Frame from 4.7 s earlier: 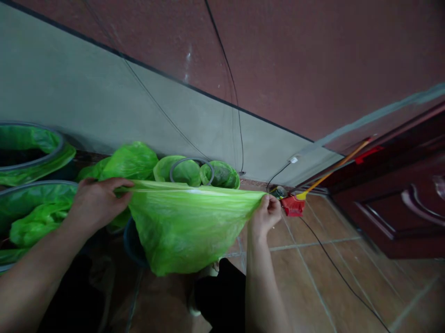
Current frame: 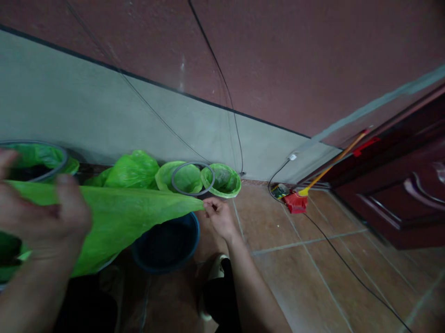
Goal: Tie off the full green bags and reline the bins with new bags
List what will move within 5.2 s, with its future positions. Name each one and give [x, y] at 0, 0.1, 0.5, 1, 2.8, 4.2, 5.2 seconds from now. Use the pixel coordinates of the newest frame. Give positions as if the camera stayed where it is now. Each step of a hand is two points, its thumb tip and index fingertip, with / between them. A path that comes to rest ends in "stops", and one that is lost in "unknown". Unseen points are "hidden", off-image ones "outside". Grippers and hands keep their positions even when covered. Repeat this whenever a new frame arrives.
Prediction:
new green trash bag: [97, 220] [63, 221] [73, 235] [75, 244] [159, 237] [172, 247] [172, 238]
right hand: [204, 204]/[201, 206] [199, 205]/[197, 207] [193, 202]/[193, 201] [183, 210]/[182, 194] [207, 209]/[211, 208] [219, 198]/[215, 199] [227, 191]/[222, 193]

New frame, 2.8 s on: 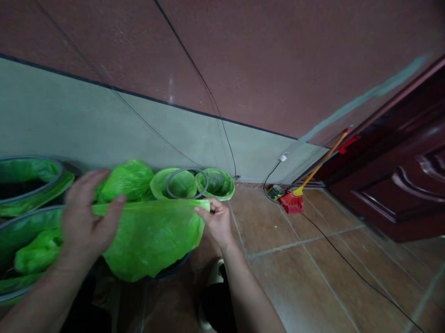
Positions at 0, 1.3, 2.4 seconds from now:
new green trash bag: [149, 236] [163, 246] [164, 238]
right hand: [195, 208]/[200, 208] [207, 198]/[204, 200] [215, 191]/[211, 194]

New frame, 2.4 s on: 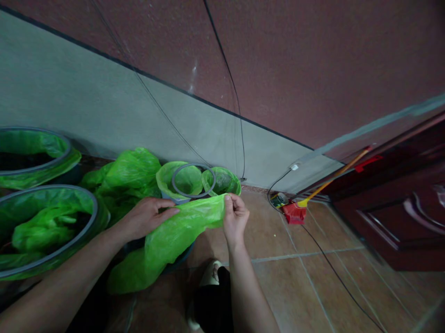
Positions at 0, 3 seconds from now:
new green trash bag: [169, 240] [170, 208]
right hand: [229, 197]/[223, 198] [211, 217]/[212, 204]

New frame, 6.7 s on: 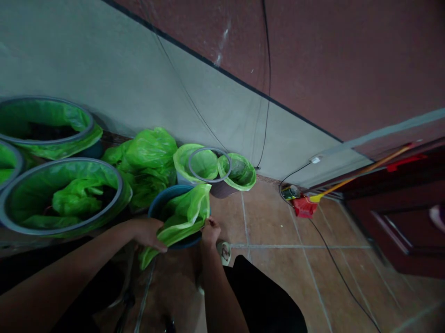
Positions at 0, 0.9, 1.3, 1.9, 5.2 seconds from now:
left hand: [162, 248]/[162, 236] [142, 206]/[138, 208] [165, 203]/[170, 188] [154, 191]/[158, 193] [189, 238]/[190, 228]
right hand: [208, 218]/[206, 218] [219, 241]/[220, 235] [205, 212]/[211, 198] [205, 201]/[202, 204] [207, 235]/[206, 241]

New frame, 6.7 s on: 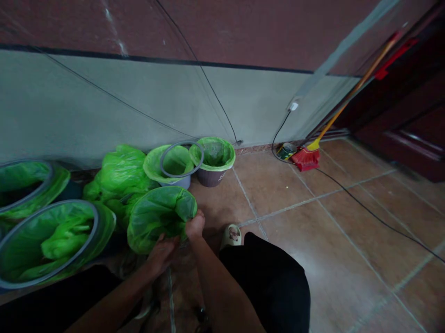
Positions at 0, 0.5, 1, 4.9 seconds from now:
right hand: [190, 221]/[193, 212] [207, 219]/[199, 221] [201, 215]/[199, 215] unknown

